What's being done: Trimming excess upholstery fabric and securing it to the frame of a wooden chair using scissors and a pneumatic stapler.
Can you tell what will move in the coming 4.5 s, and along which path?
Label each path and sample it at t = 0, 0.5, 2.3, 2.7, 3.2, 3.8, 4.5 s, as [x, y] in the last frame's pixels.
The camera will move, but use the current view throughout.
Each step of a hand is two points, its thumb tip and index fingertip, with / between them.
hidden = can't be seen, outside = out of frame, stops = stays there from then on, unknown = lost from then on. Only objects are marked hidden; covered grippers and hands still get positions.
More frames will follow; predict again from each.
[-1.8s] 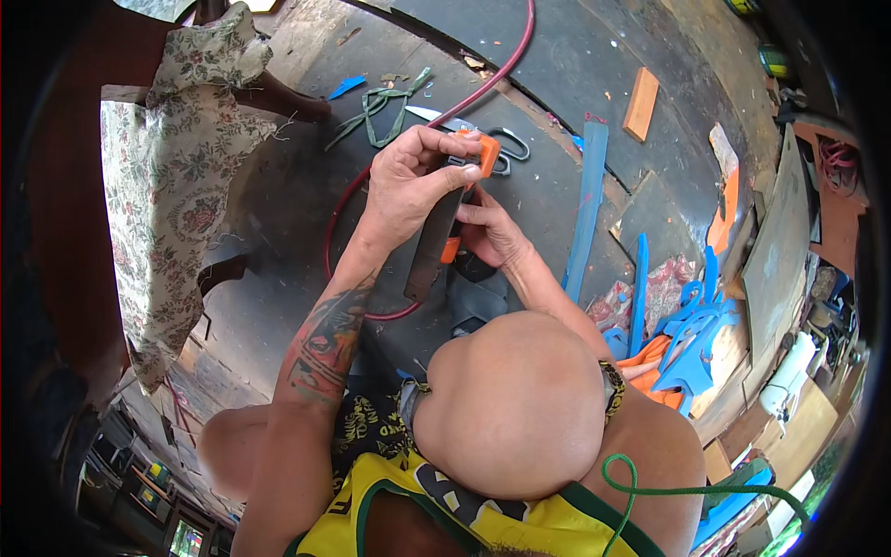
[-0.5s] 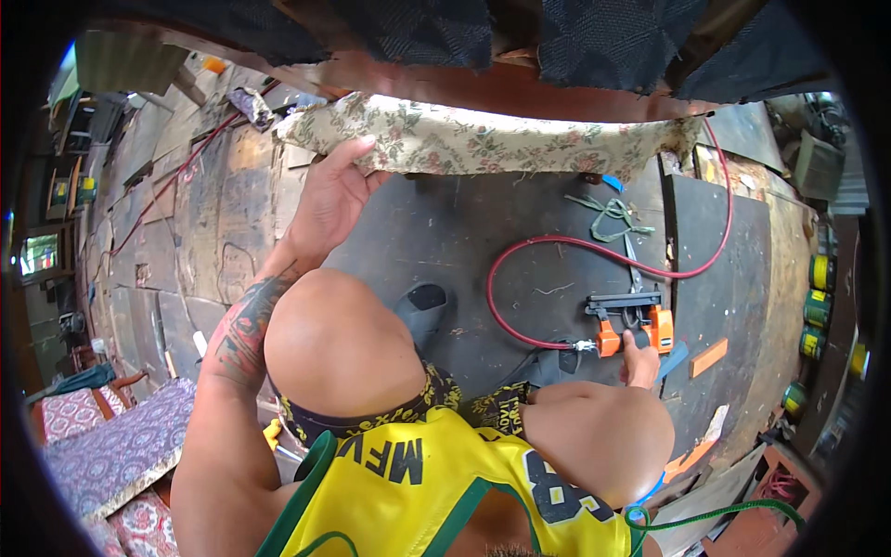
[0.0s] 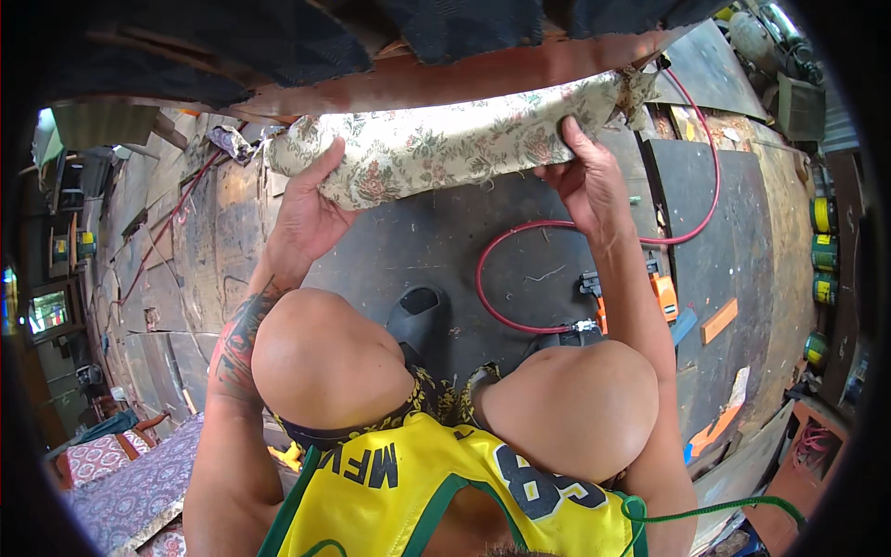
cream floral upholstery fabric: [452, 146] [458, 148] [461, 133] [449, 143] [336, 138] [451, 147] [454, 149]
left hand: [334, 144]/[360, 129] [339, 147]/[359, 127] [320, 135]/[329, 122] [343, 138]/[353, 131] [239, 132]/[304, 99] [350, 173]/[361, 138] [353, 165]/[383, 141]
right hand: [571, 120]/[552, 118] [580, 134]/[567, 152] [572, 135]/[548, 152] [570, 135]/[546, 146] [685, 109]/[615, 53] [628, 168]/[589, 176] [613, 231]/[605, 236]

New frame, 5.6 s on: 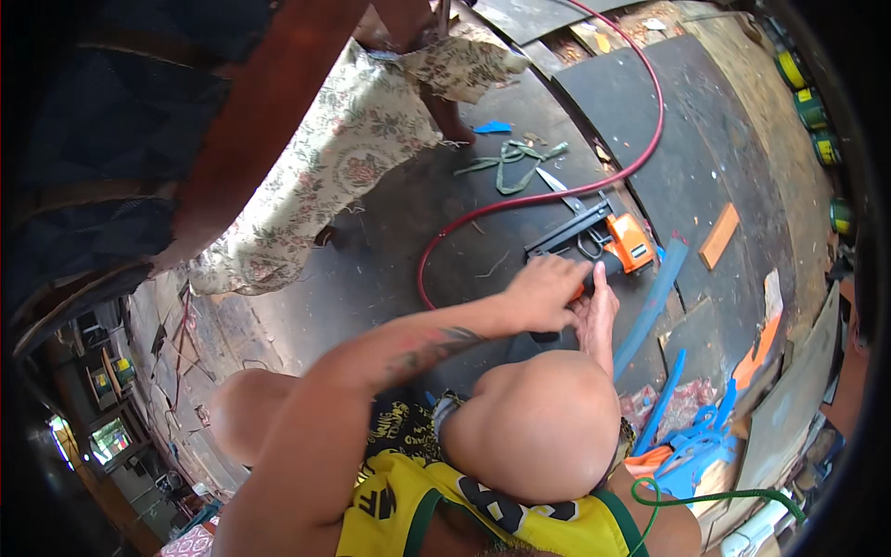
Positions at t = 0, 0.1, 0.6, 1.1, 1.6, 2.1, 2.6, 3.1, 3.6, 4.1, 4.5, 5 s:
orange pneumatic stapler: [601, 251] [594, 241] [563, 218] [544, 226] [559, 231] stops
gray-handled scissors: [575, 206] [575, 206] [597, 247] [614, 282] [602, 320] [669, 240] [628, 201] [603, 54] outside outside outside [562, 9]
cream floral upholstery fabric: [327, 174] [327, 174] [327, 174] [327, 174] [329, 192] [328, 197] [329, 187] [310, 203] [318, 206] [308, 211] stops
purple patterned fabric scrap: hidden hidden hidden hidden hidden [481, 120] [465, 114] [446, 107] [478, 118] hidden hidden hidden
left hand: [572, 322]/[587, 264] [570, 309]/[588, 253] [545, 248]/[546, 222] [527, 258]/[531, 231] [439, 121]/[431, 110] [420, 108]/[509, 86] [454, 82]/[480, 73] [413, 93]/[447, 80] [435, 67]/[445, 56] [440, 56]/[456, 44] [442, 70]/[449, 57] [437, 73]/[471, 71]
right hand: [603, 264]/[586, 269] [597, 257]/[580, 263] [571, 262]/[574, 245] [624, 304]/[624, 292] [611, 328]/[618, 308] [636, 298]/[657, 237] [595, 284]/[627, 182] [642, 159]/[655, 70] [664, 86]/[667, 0] [554, 32]/outside [552, 45]/outside [637, 78]/[608, 12]

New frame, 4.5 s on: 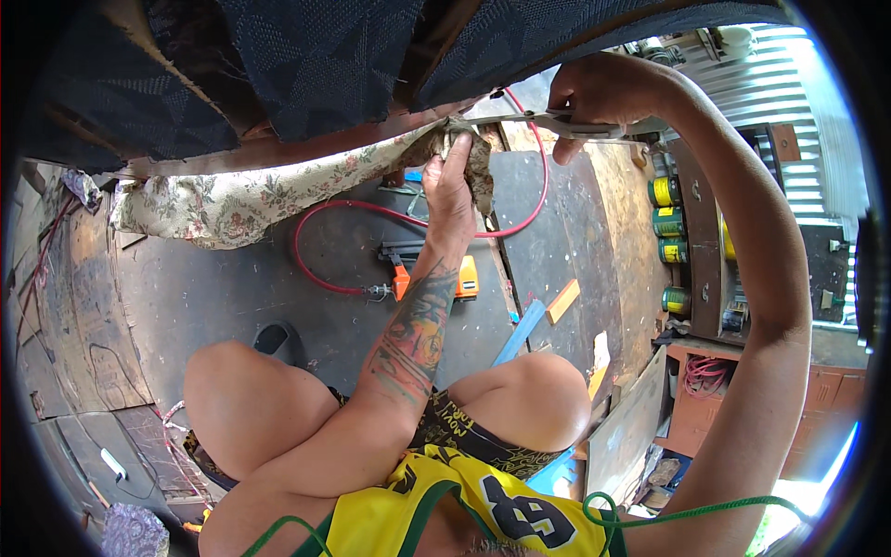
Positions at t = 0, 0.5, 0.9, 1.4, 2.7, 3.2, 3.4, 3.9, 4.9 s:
gray-handled scissors: [543, 121] [565, 145] [507, 225] [441, 237] [432, 215] [435, 194] [433, 197] [433, 185] [554, 128]
cream floral upholstery fabric: [285, 191] [284, 191] [283, 175] [231, 190] [183, 198] [186, 200] [182, 202] [184, 205] [294, 192]
purple patterned fabric scrap: hidden hidden hidden [425, 139] [411, 135] [420, 135] [419, 138] [420, 142] [452, 250]
left hand: [464, 135]/[467, 127] [465, 137]/[480, 146] [496, 170]/[434, 152] [424, 149]/[424, 146] [422, 161]/[381, 137] [432, 168]/[391, 134] [428, 170]/[386, 136] [434, 171]/[393, 138] [435, 132]/[425, 126]
right hand: [562, 169]/[570, 127] [587, 199]/[585, 156] [490, 255]/[499, 228] [419, 274]/[444, 239] [442, 249]/[408, 242] [455, 221]/[403, 222] [448, 219]/[406, 226] [445, 197]/[406, 212] [583, 176]/[593, 149]

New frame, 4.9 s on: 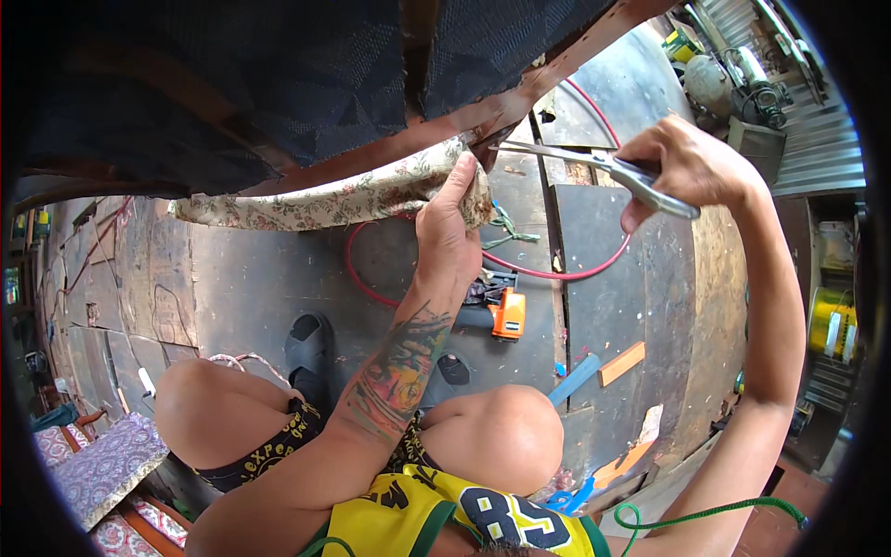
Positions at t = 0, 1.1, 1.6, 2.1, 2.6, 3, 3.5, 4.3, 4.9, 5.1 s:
gray-handled scissors: [601, 162] [580, 143] [647, 185] [716, 146] [717, 116] [650, 174] [549, 160] [500, 159] [572, 224] [575, 193]
cream floral upholstery fabric: [348, 199] [315, 206] [322, 205] [298, 199] [312, 209] [339, 212] [406, 191] [405, 199] [384, 201] [386, 195]
left hand: [464, 158]/[462, 150] [475, 159]/[483, 155] [477, 155]/[488, 151] [431, 140]/[460, 144] [475, 152]/[495, 178] [444, 150]/[431, 158] [447, 186]/[443, 182] [460, 208]/[467, 202] [412, 236]/[417, 220] [480, 196]/[474, 185]
right hand: [630, 228]/[651, 193] [606, 191]/[602, 160] [661, 251]/[686, 208] [686, 305]/[741, 301] [707, 151]/[735, 149] [663, 216]/[671, 186] [586, 171]/[576, 141] [540, 164]/[531, 145] [585, 265]/[575, 232] [602, 231]/[580, 212]

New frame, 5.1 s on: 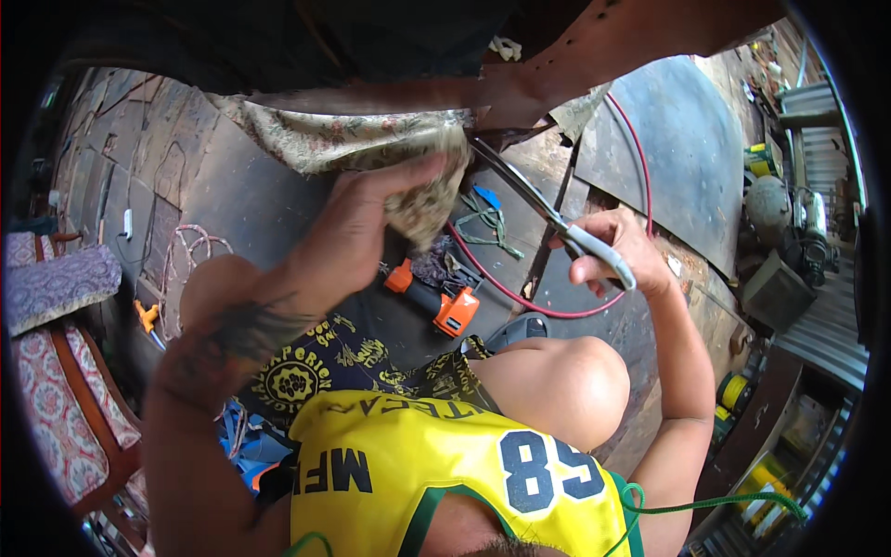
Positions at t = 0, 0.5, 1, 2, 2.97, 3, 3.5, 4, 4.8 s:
gray-handled scissors: [560, 227] [562, 186] [556, 171] [547, 187] [528, 182] [527, 182] [527, 171] [513, 169] [498, 160]
left hand: [447, 182]/[456, 171] [435, 162]/[439, 144] [452, 134]/[454, 134] [439, 133]/[435, 125] [433, 142]/[422, 132] [431, 143]/[419, 133] [409, 137]/[405, 128] [416, 141]/[404, 130] [412, 147]/[396, 137]
right hand: [564, 277]/[558, 249] [586, 226]/[579, 215] [584, 210]/[574, 196] [575, 223]/[563, 217] [552, 214]/[535, 212] [553, 216]/[536, 213] [569, 194]/[542, 201] [550, 191]/[525, 199] [531, 186]/[515, 188]

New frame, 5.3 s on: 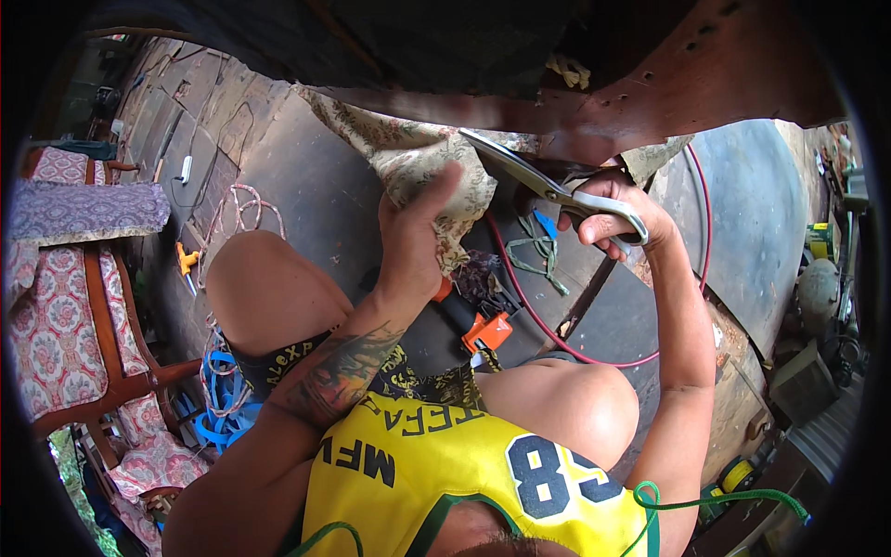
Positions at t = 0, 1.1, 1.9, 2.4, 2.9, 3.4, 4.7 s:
gray-handled scissors: [557, 195] [540, 195] [587, 211] [553, 180] [528, 170] [534, 167] [504, 155]
cream floral upholstery fabric: [414, 157] [428, 174] [402, 169] [395, 168] [375, 139] [373, 138] [355, 135]
left hand: [446, 160]/[441, 147] [442, 149]/[442, 134] [360, 169]/[356, 150] [338, 180]/[354, 164] [360, 184]/[386, 172] [345, 183]/[375, 163] [343, 193]/[369, 171]
right hand: [576, 239]/[568, 226] [564, 232]/[553, 231] [593, 249]/[619, 208] [580, 219]/[589, 167] [539, 203]/[554, 163] [576, 202]/[561, 162] [544, 182]/[532, 144]

